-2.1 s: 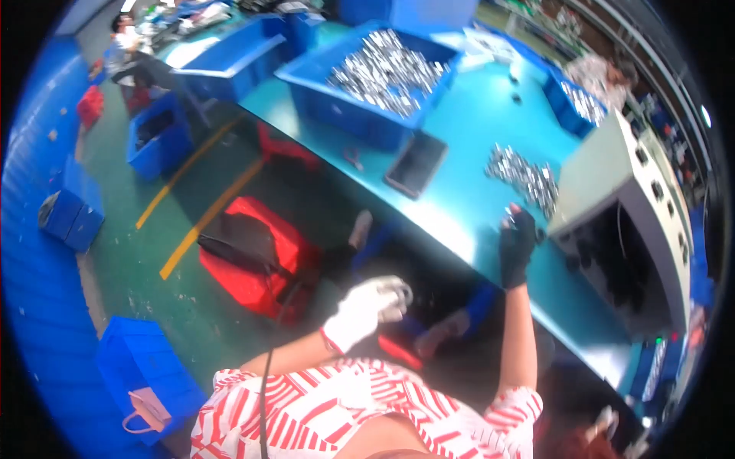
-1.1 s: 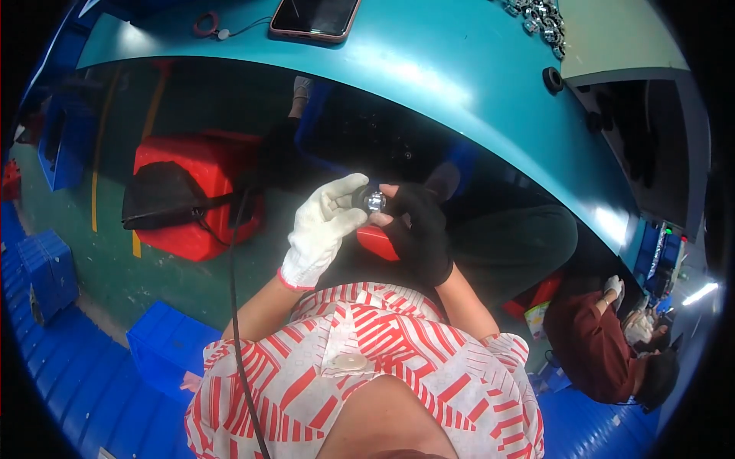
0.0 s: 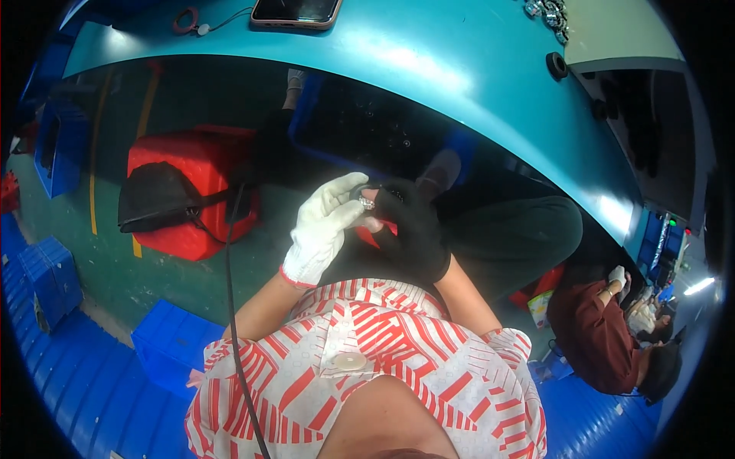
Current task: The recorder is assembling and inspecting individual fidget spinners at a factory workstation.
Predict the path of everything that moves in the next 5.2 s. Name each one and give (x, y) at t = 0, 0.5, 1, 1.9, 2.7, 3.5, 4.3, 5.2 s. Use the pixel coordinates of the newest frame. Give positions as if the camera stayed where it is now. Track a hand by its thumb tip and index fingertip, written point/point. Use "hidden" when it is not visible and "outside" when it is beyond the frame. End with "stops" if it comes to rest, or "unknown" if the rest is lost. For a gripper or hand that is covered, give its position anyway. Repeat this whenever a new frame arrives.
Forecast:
black rubber ring: (361, 195) (366, 199) (366, 203) (366, 215) (362, 209) (367, 207) stops
left hand: (361, 206)/(366, 179) (360, 207)/(361, 180) (366, 212)/(367, 182) (373, 221)/(369, 200) (367, 219)/(362, 191) (373, 216)/(372, 187) (376, 218)/(371, 182) (378, 221)/(375, 180)
right hand: (378, 214)/(373, 196) (386, 205)/(384, 185) (377, 221)/(375, 192) (379, 227)/(381, 209) (371, 227)/(372, 207) (369, 226)/(373, 200) (369, 228)/(374, 202) (373, 224)/(375, 198)

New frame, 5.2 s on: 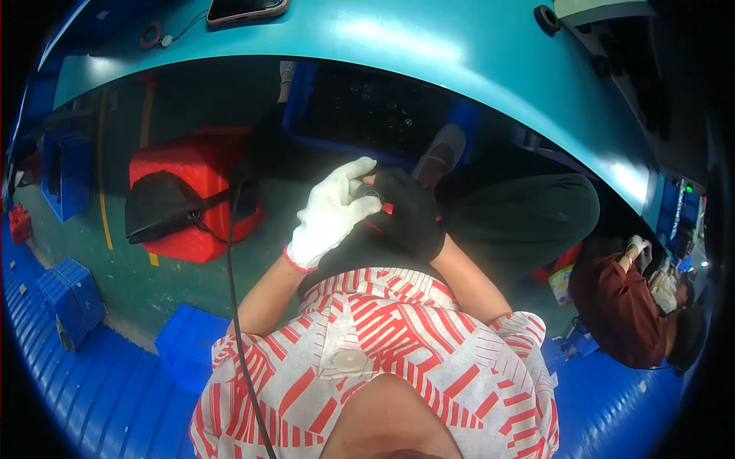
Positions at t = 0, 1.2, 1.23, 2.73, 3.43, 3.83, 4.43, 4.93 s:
black rubber ring: (547, 20) (547, 20) (547, 20) (371, 178) (377, 176) (376, 171) (377, 183) (375, 194)
chrome hub: hidden hidden hidden hidden outside (497, 13) (384, 186) (380, 197)
left hand: (376, 203)/(370, 162) (354, 164)/(354, 151) (361, 164)/(360, 150) (364, 182)/(369, 159) (367, 179)/(373, 158) (366, 177)/(369, 153) (382, 198)/(377, 167) (386, 204)/(380, 173)
right hand: (373, 207)/(370, 180) (516, 91)/(527, 68) (536, 66)/(543, 45) (410, 164)/(416, 140) outside (496, 27)/(501, 11) (395, 202)/(392, 181) (391, 201)/(392, 188)

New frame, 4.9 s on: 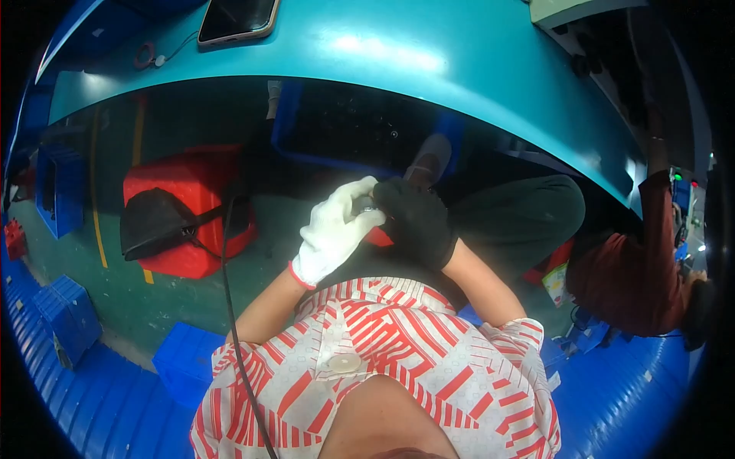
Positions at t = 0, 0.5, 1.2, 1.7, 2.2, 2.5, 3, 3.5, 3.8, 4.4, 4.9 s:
left hand: (374, 216)/(367, 186) (370, 214)/(367, 191) (369, 204)/(366, 185) (369, 207)/(366, 181) (367, 210)/(362, 179) (367, 211)/(365, 180) (369, 210)/(366, 177) (373, 209)/(368, 175) (371, 213)/(369, 178) (376, 214)/(366, 175) (361, 198)/(367, 177)
right hand: (379, 213)/(380, 200) (374, 217)/(377, 200) (378, 211)/(370, 183) (369, 222)/(367, 190) (367, 223)/(369, 201) (368, 225)/(367, 197) (369, 224)/(367, 195) (372, 218)/(374, 186) stops

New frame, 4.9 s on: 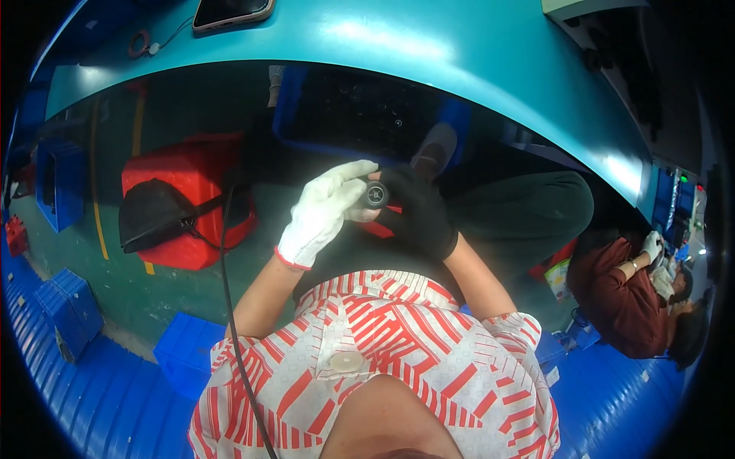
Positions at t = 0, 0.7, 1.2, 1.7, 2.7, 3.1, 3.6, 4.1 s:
black rubber ring: (376, 195) (370, 193) (379, 156) hidden hidden hidden hidden hidden
chrome hub: (376, 195) (372, 197) (378, 155) hidden hidden hidden hidden hidden
black rubber ring: (591, 59) (591, 59) (591, 59) (613, 62) (381, 178) (374, 181) (363, 185) (367, 181)
left hand: (364, 188)/(370, 166) (364, 196)/(364, 170) (339, 172)/(346, 158) (346, 164)/(350, 155) (360, 185)/(363, 162) (357, 191)/(359, 167) (353, 183)/(367, 157) (355, 184)/(365, 161)
right hand: (372, 213)/(376, 181) (387, 185)/(377, 182) (395, 162)/(395, 146) (582, 61)/(587, 57) (405, 180)/(381, 157) (396, 181)/(378, 160) (382, 201)/(379, 165) (387, 200)/(384, 167)

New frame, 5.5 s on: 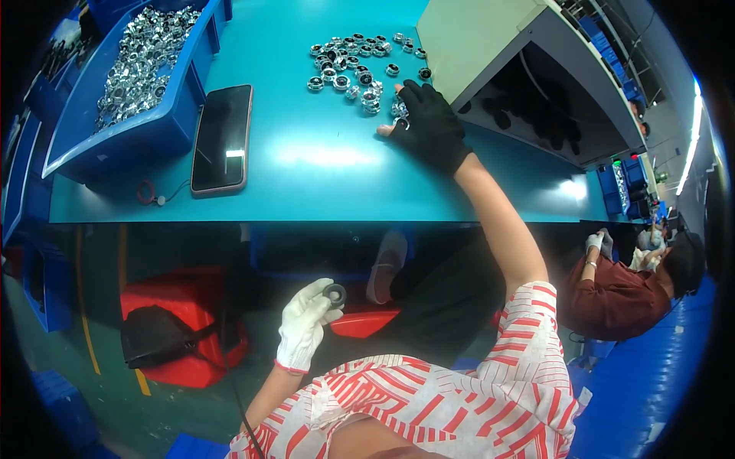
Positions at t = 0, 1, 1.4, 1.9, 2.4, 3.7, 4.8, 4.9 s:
chrome hub: hidden hidden (426, 180) (347, 293) (346, 297) hidden (345, 303) (342, 302)
pile of chrome hubs: (370, 75) (410, 131) stops
left hand: (326, 297)/(328, 281) (331, 295)/(334, 279) (327, 289)/(328, 270) (335, 302)/(334, 280) (338, 307)/(335, 281) stops
right hand: (385, 129)/(403, 88) (437, 153)/(436, 134) (424, 199)/(427, 175) (359, 304)/(353, 284) (358, 308)/(352, 289) (353, 313)/(349, 300) (352, 312)/(344, 291) (350, 312)/(343, 290)

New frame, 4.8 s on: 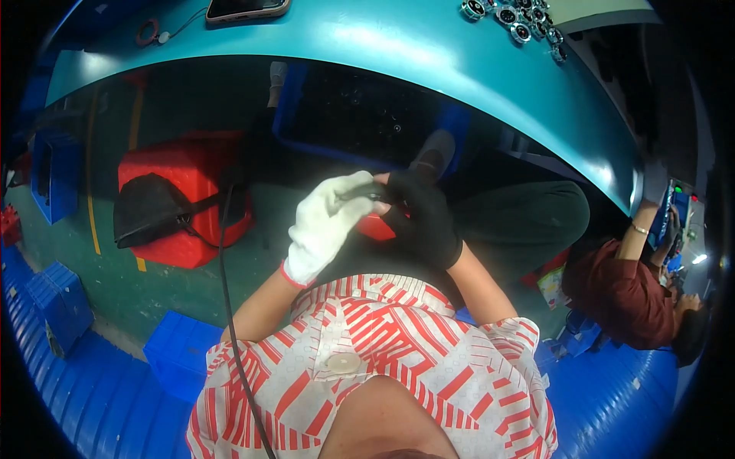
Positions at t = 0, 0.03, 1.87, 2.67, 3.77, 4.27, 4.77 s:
right hand: (380, 210)/(379, 182) (379, 210)/(378, 180) (367, 221)/(367, 191) (372, 215)/(372, 186) (380, 214)/(377, 183) (378, 214)/(378, 179) (375, 208)/(370, 184)

